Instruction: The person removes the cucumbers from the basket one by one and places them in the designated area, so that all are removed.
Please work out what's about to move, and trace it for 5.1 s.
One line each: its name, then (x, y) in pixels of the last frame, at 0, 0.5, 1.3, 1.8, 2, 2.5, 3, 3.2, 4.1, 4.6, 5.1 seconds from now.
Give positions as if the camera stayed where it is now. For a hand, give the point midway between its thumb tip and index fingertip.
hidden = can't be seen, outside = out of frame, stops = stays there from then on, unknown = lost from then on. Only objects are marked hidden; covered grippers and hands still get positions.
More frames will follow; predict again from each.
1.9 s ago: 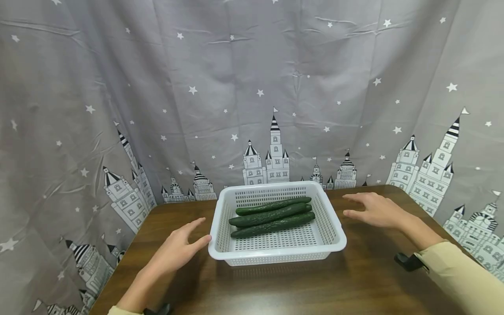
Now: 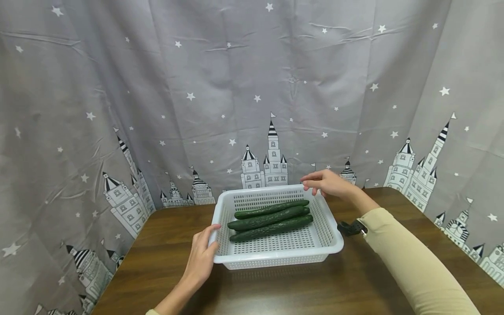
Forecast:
right hand: (293, 181) (282, 179) (272, 197) (272, 206) (273, 209) (276, 214) (276, 214) (276, 216) stops

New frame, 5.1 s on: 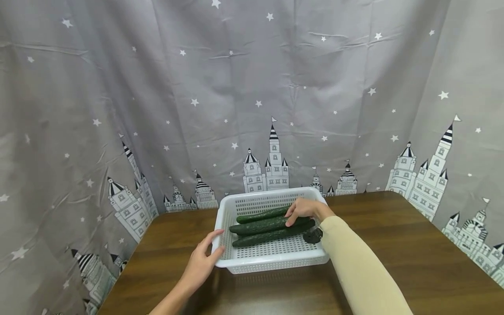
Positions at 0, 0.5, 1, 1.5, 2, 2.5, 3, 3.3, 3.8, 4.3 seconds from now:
dark green cucumber: (269, 225) (268, 223) (268, 223) (268, 222) (270, 217) (271, 210) (277, 199) (284, 193) (300, 184) (321, 181)
right hand: (275, 221) (274, 219) (274, 219) (274, 217) (275, 213) (277, 206) (283, 196) (290, 190) (306, 184) (326, 183)

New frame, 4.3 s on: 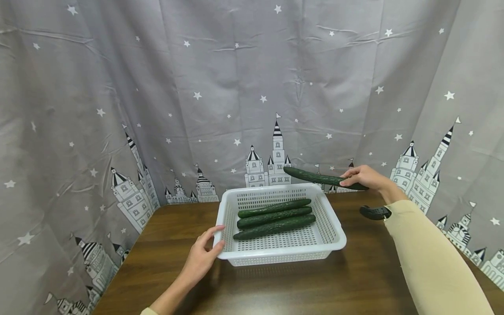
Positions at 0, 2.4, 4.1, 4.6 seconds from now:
dark green cucumber: (325, 179) (393, 210) (391, 215) (391, 215)
right hand: (330, 181) (393, 216) (381, 201) (352, 185)

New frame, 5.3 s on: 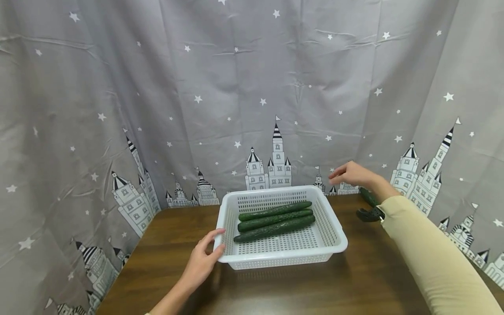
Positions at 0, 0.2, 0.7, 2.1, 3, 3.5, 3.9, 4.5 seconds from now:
right hand: (318, 180) (309, 182) (289, 191) (277, 221) (279, 228) stops

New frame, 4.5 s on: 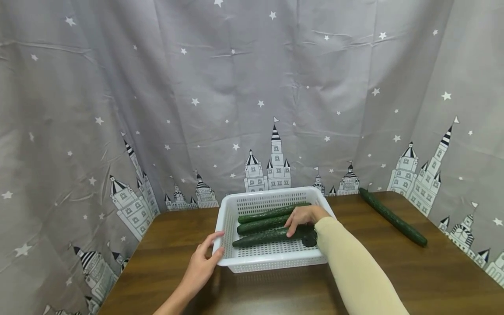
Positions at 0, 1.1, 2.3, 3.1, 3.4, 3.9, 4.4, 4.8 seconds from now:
dark green cucumber: (274, 235) (274, 236) (275, 230) (276, 217) (279, 208) (293, 194) (310, 187) (326, 188)
right hand: (276, 231) (275, 232) (275, 226) (274, 214) (277, 205) (291, 193) (308, 187) (321, 187)

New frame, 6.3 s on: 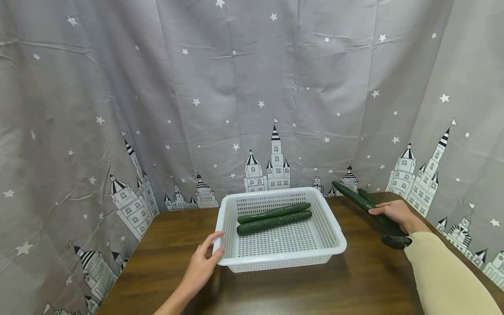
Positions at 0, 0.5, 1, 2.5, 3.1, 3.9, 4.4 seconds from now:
dark green cucumber: (367, 207) (374, 212) hidden (374, 215) stops

